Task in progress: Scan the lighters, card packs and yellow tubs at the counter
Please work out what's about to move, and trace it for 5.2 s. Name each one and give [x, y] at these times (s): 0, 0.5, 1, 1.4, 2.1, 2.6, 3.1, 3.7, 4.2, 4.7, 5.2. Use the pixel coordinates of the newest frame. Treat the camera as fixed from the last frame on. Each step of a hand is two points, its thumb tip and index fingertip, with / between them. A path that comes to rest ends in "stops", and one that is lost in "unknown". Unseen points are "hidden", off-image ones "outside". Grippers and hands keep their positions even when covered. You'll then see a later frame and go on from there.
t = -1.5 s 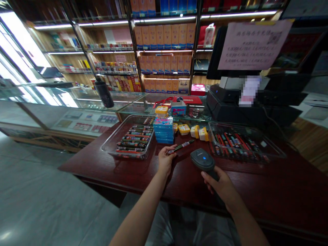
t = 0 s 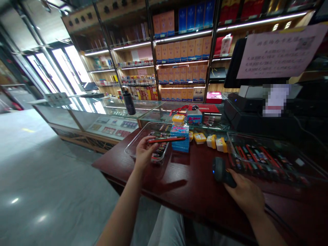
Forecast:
black handheld barcode scanner: [222, 172] [221, 174] [221, 175] [222, 175] [223, 174] [230, 179] [220, 171] [223, 176] [226, 179] [225, 170] [223, 171]
red and black stick lighter: [167, 139] [147, 149] [149, 152] hidden hidden hidden hidden hidden hidden hidden hidden
red and green stick lighter: hidden hidden hidden hidden hidden hidden [239, 130] [202, 153] [203, 154] [201, 153] [166, 139]
left hand: [159, 145]/[154, 138] [140, 150]/[140, 145] [140, 151]/[141, 152] [165, 145]/[167, 145] [253, 152]/[262, 156] [265, 157]/[267, 160] [232, 131]/[229, 127] [195, 155]/[193, 155] [196, 155]/[194, 155] [193, 155]/[192, 155] [151, 134]/[151, 135]
right hand: [226, 179]/[227, 170] [225, 181]/[225, 172] [225, 181]/[226, 172] [226, 181]/[227, 171] [227, 179]/[227, 169] [229, 177]/[228, 172] [226, 179]/[225, 169] [221, 186]/[222, 178] [221, 189]/[223, 186] [226, 179]/[229, 171] [225, 177]/[227, 170]

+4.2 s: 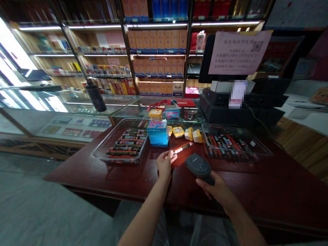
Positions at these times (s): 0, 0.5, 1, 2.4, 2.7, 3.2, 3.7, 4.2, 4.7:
black handheld barcode scanner: [200, 169] [200, 161] [199, 162] [199, 163] [199, 162] [204, 165] [203, 164] [198, 162] [197, 165]
red and green stick lighter: [180, 149] [178, 148] [140, 138] hidden hidden hidden hidden hidden hidden
black and orange stick lighter: hidden hidden hidden hidden hidden hidden hidden [187, 141] [176, 149]
left hand: [173, 150]/[172, 151] [170, 151]/[170, 151] [120, 134]/[122, 135] [144, 138]/[145, 135] [193, 141]/[196, 138] [227, 146]/[235, 146] [227, 140]/[231, 139] [185, 146]/[180, 145] [176, 154]/[170, 152]
right hand: [195, 179]/[198, 176] [200, 169]/[203, 161] [200, 167]/[202, 161] [202, 169]/[203, 161] [203, 168]/[203, 160] [205, 167]/[204, 159] [205, 167]/[204, 159] [203, 169]/[202, 160] [195, 174]/[195, 171]

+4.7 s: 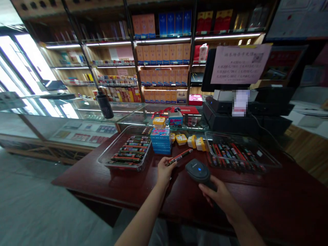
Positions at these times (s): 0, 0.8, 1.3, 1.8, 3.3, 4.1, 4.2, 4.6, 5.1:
black handheld barcode scanner: [200, 174] [202, 175] [203, 171] [204, 173] [202, 172] [212, 178] [210, 177] [203, 171] [204, 171]
black and orange stick lighter: [179, 157] [179, 156] [172, 157] [118, 155] hidden hidden hidden hidden hidden
black and teal stick lighter: hidden hidden hidden hidden hidden hidden hidden [211, 137] [184, 154]
left hand: [179, 162]/[173, 160] [178, 161]/[173, 160] [163, 157]/[162, 155] [111, 148]/[109, 148] [211, 149]/[215, 147] [242, 154]/[242, 156] [240, 150]/[241, 152] [207, 141]/[204, 136] [180, 159]/[177, 156]
right hand: [198, 184]/[199, 181] [200, 186]/[202, 179] [207, 177]/[207, 169] [207, 178]/[208, 171] [208, 178]/[207, 168] [209, 177]/[210, 173] [209, 177]/[209, 170] [208, 177]/[208, 168] [206, 178]/[206, 169]

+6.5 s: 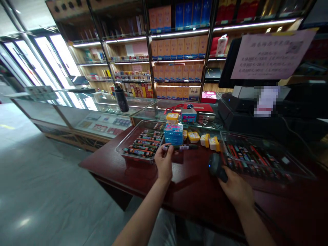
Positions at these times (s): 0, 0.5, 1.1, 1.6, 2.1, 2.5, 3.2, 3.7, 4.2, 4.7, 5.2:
black and teal stick lighter: [180, 147] [144, 136] hidden hidden hidden hidden hidden hidden hidden hidden hidden
dark red stick lighter: hidden hidden hidden hidden hidden hidden hidden hidden [239, 133] [200, 149] [197, 151]
left hand: [172, 147]/[170, 145] [138, 131]/[135, 133] [151, 142]/[152, 136] [149, 141]/[152, 141] [168, 132]/[171, 124] [233, 147]/[243, 145] [234, 160]/[241, 164] [240, 161]/[247, 163] [237, 128]/[235, 127] [197, 154]/[192, 151] [195, 156]/[191, 152]
right hand: [221, 174]/[221, 168] [221, 177]/[220, 171] [221, 177]/[221, 172] [221, 177]/[221, 171] [222, 177]/[220, 169] [221, 176]/[220, 167] [224, 174]/[224, 167] [223, 174]/[224, 166] [222, 176]/[222, 168] [221, 179]/[220, 169] [216, 180]/[217, 179]

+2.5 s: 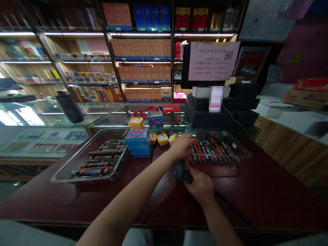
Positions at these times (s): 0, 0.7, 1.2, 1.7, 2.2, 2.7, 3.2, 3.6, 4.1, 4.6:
dark red stick lighter: hidden hidden hidden [197, 133] [165, 155] [162, 158] [163, 157] [158, 158] [93, 154] [106, 156]
left hand: [193, 147]/[201, 143] [199, 158]/[204, 160] [203, 158]/[209, 158] [194, 129]/[193, 127] [161, 162]/[158, 159] [161, 164]/[157, 160] [161, 164]/[157, 160] [152, 160]/[150, 154] [76, 151]/[72, 148] [98, 157]/[98, 151]
right hand: [187, 178]/[186, 168] [189, 175]/[189, 168] [188, 176]/[189, 167] [187, 177]/[187, 169] [186, 181]/[185, 171] [176, 186]/[180, 184] [178, 189]/[181, 183] [183, 177]/[185, 169] [182, 179]/[184, 170] [183, 180]/[185, 173]

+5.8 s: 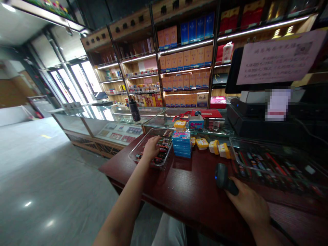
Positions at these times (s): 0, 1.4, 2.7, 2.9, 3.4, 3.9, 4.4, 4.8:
red and dark green stick lighter: hidden hidden [205, 160] [205, 161] [203, 158] [203, 157] [158, 141] [154, 149]
left hand: [158, 146]/[163, 138] [266, 165]/[266, 167] [202, 162]/[199, 162] [201, 163]/[198, 161] [200, 163]/[197, 165] [199, 161]/[196, 161] [152, 139]/[145, 136] [147, 146]/[144, 145]
right hand: [227, 185]/[228, 180] [230, 183]/[231, 176] [226, 183]/[228, 177] [226, 186]/[228, 184] [224, 187]/[226, 188] [230, 189]/[231, 180] [226, 180]/[228, 172] [227, 183]/[228, 176]

